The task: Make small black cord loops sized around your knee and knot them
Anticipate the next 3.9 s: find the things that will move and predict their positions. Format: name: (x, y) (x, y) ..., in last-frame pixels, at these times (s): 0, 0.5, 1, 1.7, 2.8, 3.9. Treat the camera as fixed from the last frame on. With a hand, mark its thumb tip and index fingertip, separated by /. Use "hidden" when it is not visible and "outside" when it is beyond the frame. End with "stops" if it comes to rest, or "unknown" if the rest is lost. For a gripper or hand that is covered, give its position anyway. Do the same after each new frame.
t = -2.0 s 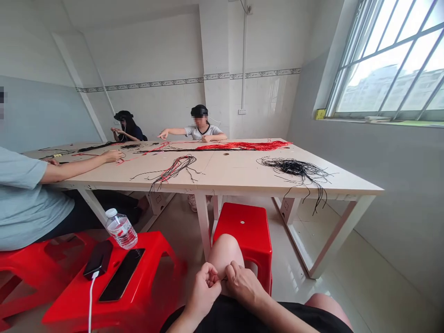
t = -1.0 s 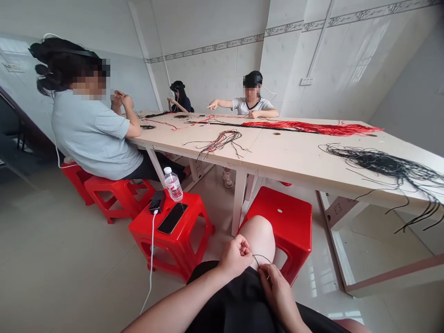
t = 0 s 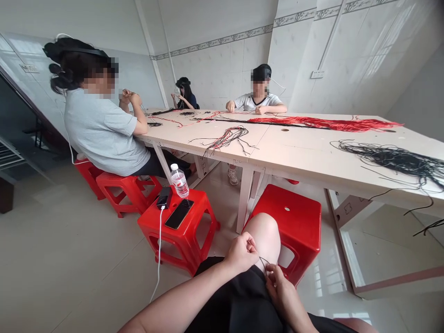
thin black cord: (264, 261) (266, 259) (263, 256) (268, 252) (263, 246) (268, 248)
left hand: (254, 257)/(253, 247) (253, 254)/(253, 244) (254, 249)/(252, 243) (257, 245)/(253, 238) stops

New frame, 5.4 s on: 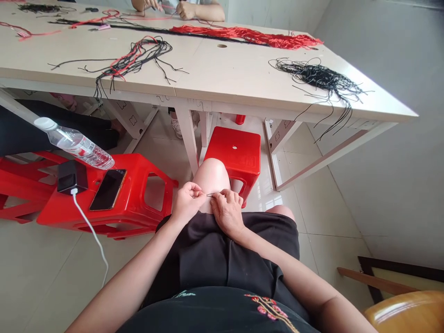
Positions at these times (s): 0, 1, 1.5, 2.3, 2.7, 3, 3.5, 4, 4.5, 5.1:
thin black cord: (210, 195) (216, 185) (217, 176) (218, 174) (216, 172) (216, 171) (216, 174) (214, 174) stops
left hand: (205, 195)/(200, 190) (214, 185)/(207, 179) (212, 178)/(205, 171) (211, 175)/(205, 168) (211, 172)/(204, 167) (212, 170)/(205, 166) (211, 174)/(207, 171) (209, 175)/(205, 171) (207, 179)/(206, 172) (203, 170)/(204, 171)
right hand: (212, 201)/(213, 196) (219, 176)/(228, 161) (226, 153)/(232, 145) (228, 143)/(229, 143) (226, 143)/(222, 147) (227, 142)/(220, 150) (227, 143)/(220, 152) (227, 144)/(220, 153) stops

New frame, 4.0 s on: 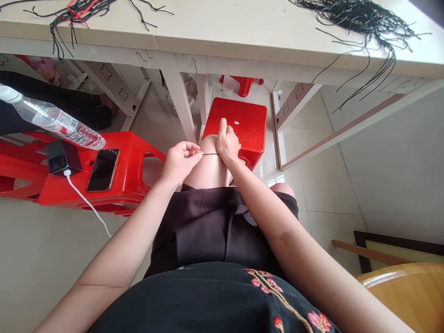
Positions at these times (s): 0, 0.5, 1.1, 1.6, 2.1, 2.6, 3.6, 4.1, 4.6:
left hand: (203, 155)/(199, 150) (202, 160)/(200, 152) (196, 149)/(198, 151) (198, 162)/(194, 153) (195, 159)/(195, 154) (193, 168)/(191, 159) (192, 164)/(190, 161) (188, 159)/(188, 155) (215, 160)/(217, 151)
right hand: (224, 117)/(217, 130) (223, 118)/(217, 131) (223, 119)/(216, 132) (221, 120)/(215, 134) (221, 121)/(215, 135) (221, 122)/(215, 135) (221, 122)/(215, 136) (220, 123)/(215, 137) (219, 124)/(213, 140)

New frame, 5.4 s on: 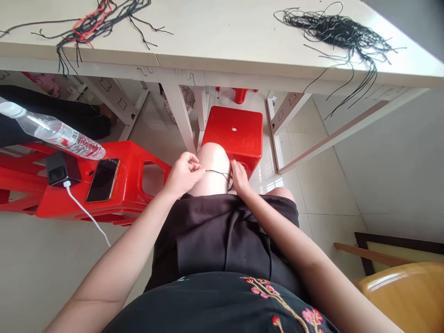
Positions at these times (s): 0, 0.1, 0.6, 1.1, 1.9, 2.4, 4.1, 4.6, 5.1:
thin black cord: (217, 172) (214, 176) (205, 178) (208, 181) (168, 101) (157, 103) (136, 153) (188, 173) (216, 173)
left hand: (204, 171)/(196, 163) (201, 174)/(192, 167) (207, 179)/(195, 174) (206, 183)/(202, 180) (172, 46)/(153, 55) outside (106, 137)/(54, 106) unknown
right hand: (232, 161)/(222, 169) (225, 187)/(226, 198) (206, 181)/(204, 181) (214, 178)/(211, 181) (184, 152)/(182, 137) (196, 164)/(188, 170) (151, 195)/(175, 125) (206, 174)/(204, 180) (215, 199)/(213, 199)

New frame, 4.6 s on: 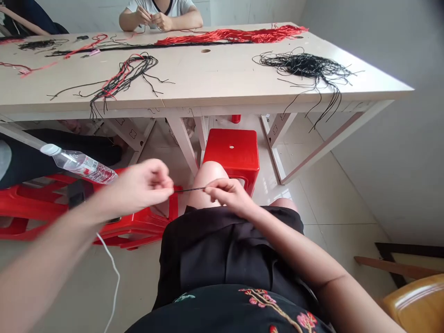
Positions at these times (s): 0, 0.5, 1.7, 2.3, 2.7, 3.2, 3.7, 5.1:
thin black cord: (191, 190) (217, 188) (209, 190) (209, 180) (209, 177) (208, 174) (208, 174) (202, 176)
right hand: (206, 190)/(205, 195) (218, 213)/(216, 213) (200, 204)/(211, 180) (209, 177)/(213, 160) (208, 157)/(212, 149) (202, 148)/(209, 149) (202, 149)/(206, 153) (201, 150)/(207, 154)

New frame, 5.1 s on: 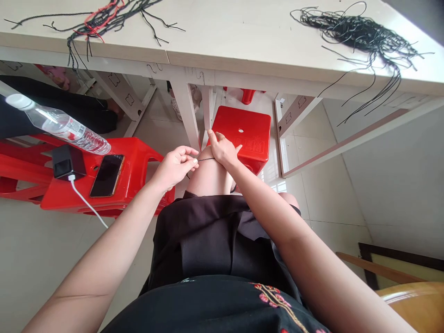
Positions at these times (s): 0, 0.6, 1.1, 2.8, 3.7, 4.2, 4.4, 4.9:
thin black cord: (205, 159) (204, 163) (205, 166) (213, 159) (222, 165) (216, 174) (215, 177) (210, 180)
left hand: (198, 162)/(197, 155) (197, 171)/(194, 166) (197, 175)/(195, 172) (215, 163)/(211, 152) (211, 162)/(201, 151) (214, 173)/(202, 163) (213, 179)/(204, 171) (205, 180)/(198, 174)

